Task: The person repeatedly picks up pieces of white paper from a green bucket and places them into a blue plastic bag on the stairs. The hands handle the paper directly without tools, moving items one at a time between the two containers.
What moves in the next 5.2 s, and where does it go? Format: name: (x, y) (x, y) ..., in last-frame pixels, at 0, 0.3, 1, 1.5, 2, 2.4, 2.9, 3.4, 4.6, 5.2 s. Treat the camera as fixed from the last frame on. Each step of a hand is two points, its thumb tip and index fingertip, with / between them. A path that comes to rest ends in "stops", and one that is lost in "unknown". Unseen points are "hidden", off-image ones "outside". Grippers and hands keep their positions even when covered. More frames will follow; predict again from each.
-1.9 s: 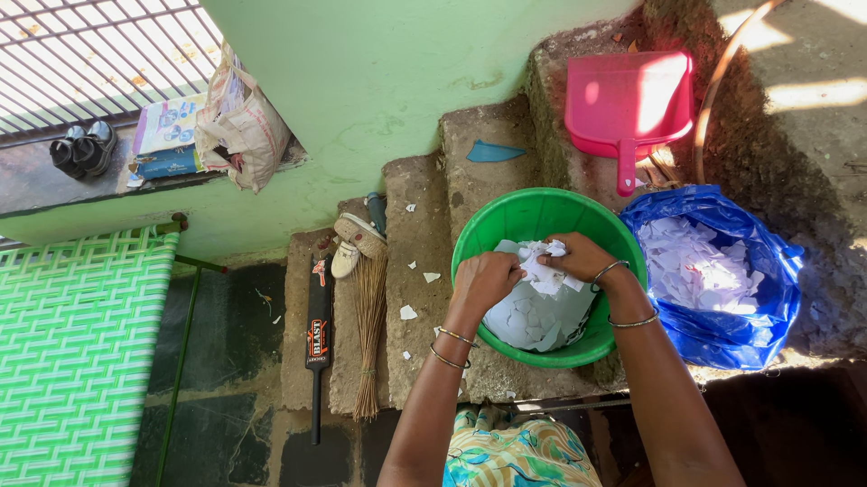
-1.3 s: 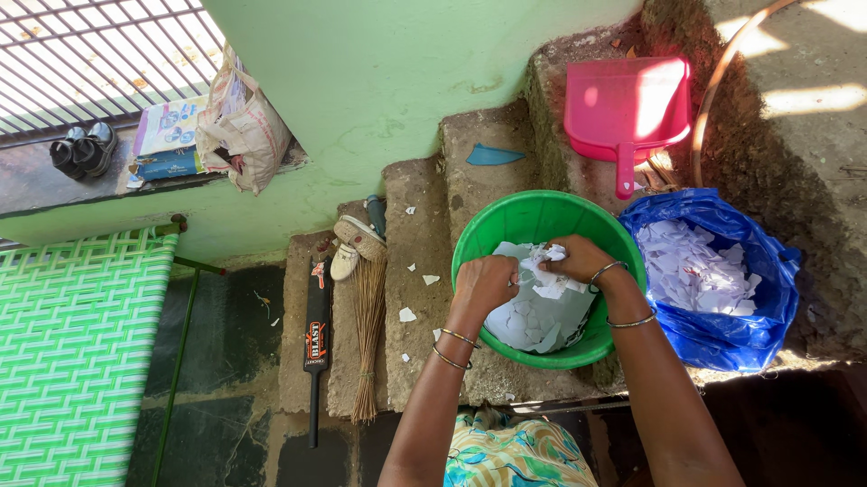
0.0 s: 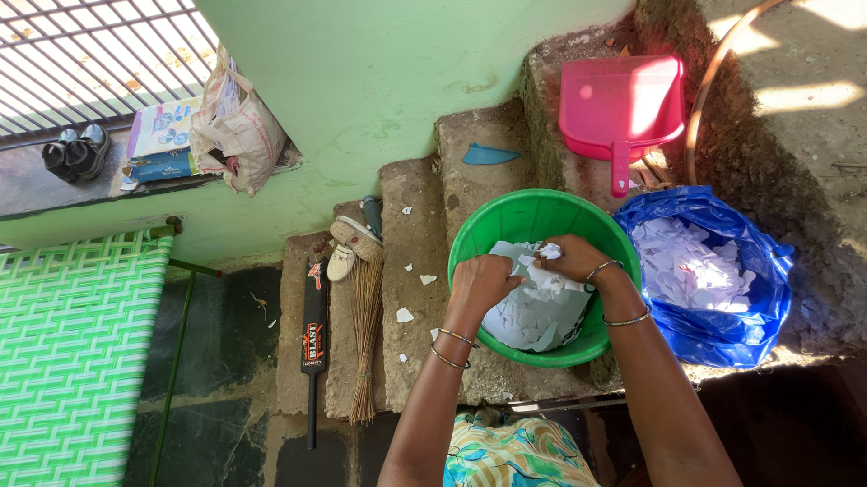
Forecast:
left hand: (524, 281)/(502, 280) (528, 270)/(508, 277) (515, 277)/(513, 274) (524, 278)/(509, 272) (520, 272)/(515, 270) (520, 278)/(508, 276) (541, 291)/(517, 273) (519, 277)/(514, 272) (514, 275)/(510, 271) (536, 288)/(518, 274)

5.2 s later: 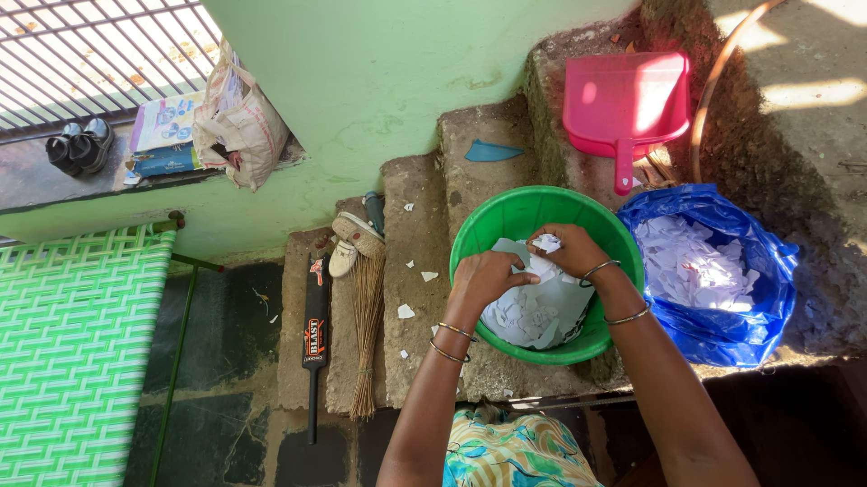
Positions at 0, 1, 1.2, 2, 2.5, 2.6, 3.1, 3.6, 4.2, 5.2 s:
left hand: (538, 285)/(519, 271) (517, 271)/(508, 278) (521, 277)/(507, 280) (523, 274)/(512, 273) (514, 278)/(508, 276) (514, 281)/(507, 277) (531, 292)/(508, 278) (509, 273)/(514, 249) (517, 274)/(515, 242) (518, 270)/(514, 257)

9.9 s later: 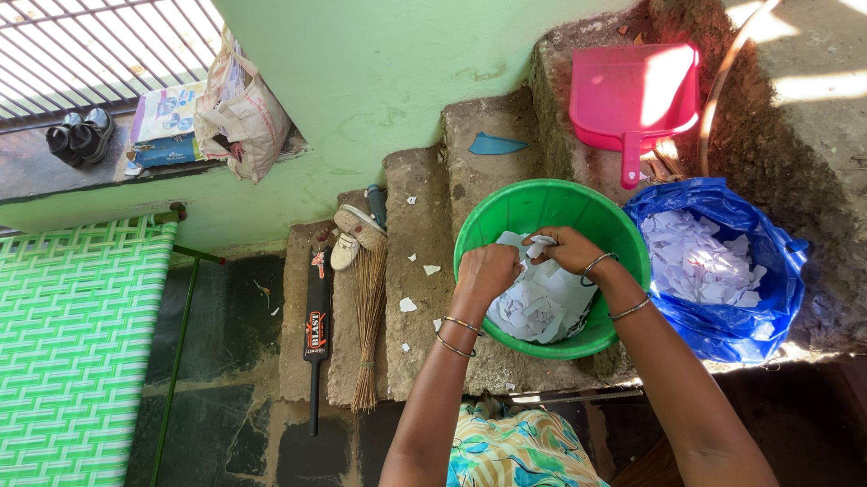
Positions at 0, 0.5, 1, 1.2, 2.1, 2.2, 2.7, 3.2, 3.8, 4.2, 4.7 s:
left hand: (520, 268)/(510, 268) (521, 264)/(516, 243) (520, 254)/(511, 252) (519, 251)/(510, 252) (512, 252)/(513, 252) (513, 252)/(513, 251) (542, 255)/(543, 242) (695, 243)/(692, 242) (682, 247)/(684, 249) (679, 244)/(688, 240) (698, 232)/(705, 202)
right hand: (539, 253)/(524, 245) (538, 253)/(522, 241) (539, 262)/(523, 239) (541, 259)/(526, 248) (537, 244)/(535, 234) (537, 244)/(536, 234) (557, 226)/(554, 217) (673, 271)/(679, 215) (686, 260)/(678, 229) (716, 247)/(703, 233) (731, 251)/(722, 227)

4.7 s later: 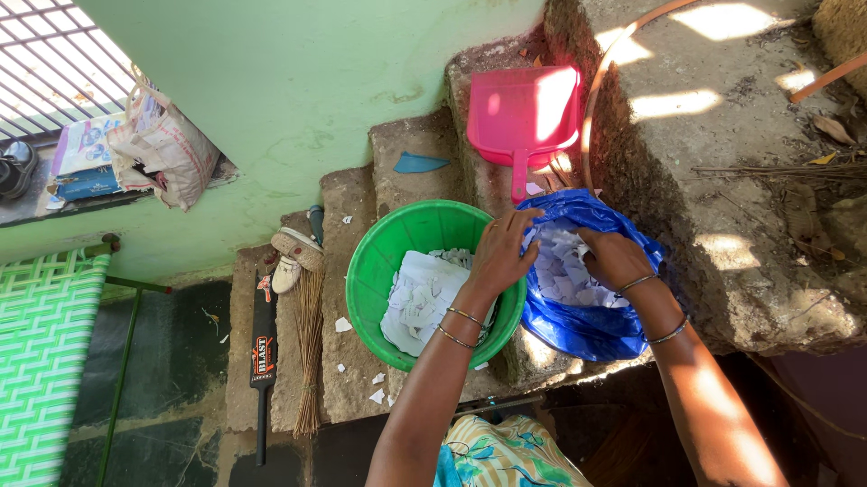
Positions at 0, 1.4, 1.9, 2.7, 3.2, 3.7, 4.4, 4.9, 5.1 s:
handful of white paper scraps: (583, 253) (581, 238) (478, 230) (415, 255) (418, 251) (417, 255) (414, 259) (407, 273) (406, 272)
left hand: (538, 245)/(539, 218) (542, 239)/(542, 217) (439, 233)/(433, 211) (396, 288)/(395, 279) (392, 294)/(392, 288) (402, 294)/(394, 292) (392, 294)/(385, 292) (384, 278)/(372, 268) (381, 277)/(374, 272)
right hand: (585, 259)/(577, 237) (577, 236)/(575, 227) (471, 225)/(472, 219) (411, 259)/(412, 246) (415, 261)/(416, 253) (412, 264)/(413, 257) (413, 270)/(410, 256) (418, 281)/(412, 275) (414, 280)/(412, 275)

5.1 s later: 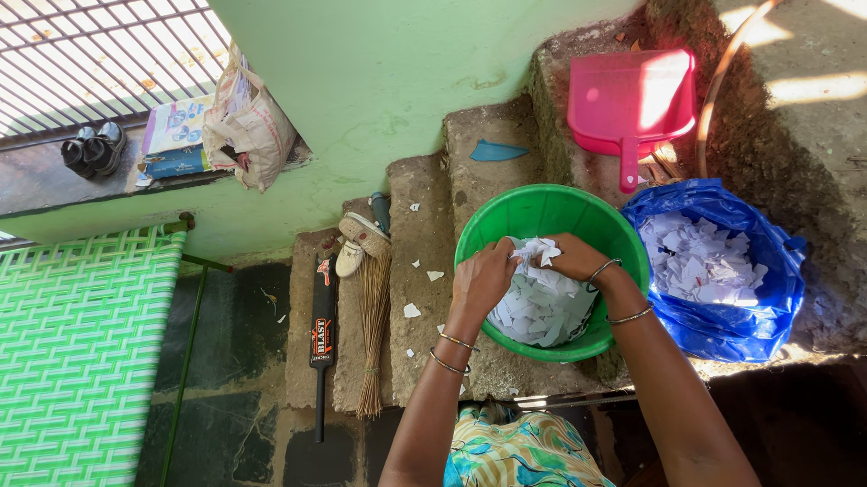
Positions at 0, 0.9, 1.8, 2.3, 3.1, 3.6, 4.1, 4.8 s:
handful of white paper scraps: (535, 256) (542, 258) (537, 266) (540, 265) (556, 257) (551, 259) (539, 269) (538, 259)
left hand: (518, 257)/(508, 253) (510, 270)/(504, 263) (514, 275)/(507, 273) (505, 278)/(504, 279) (510, 284)/(497, 288) (517, 283)/(500, 284) (518, 268)/(513, 258) (514, 263)/(507, 260)
right hand: (537, 265)/(531, 260) (555, 268)/(556, 258) (546, 274)/(547, 257) (550, 268)/(549, 251) (549, 250)/(558, 237) (541, 253)/(548, 249) (534, 271)/(535, 260) (534, 261)/(544, 254)

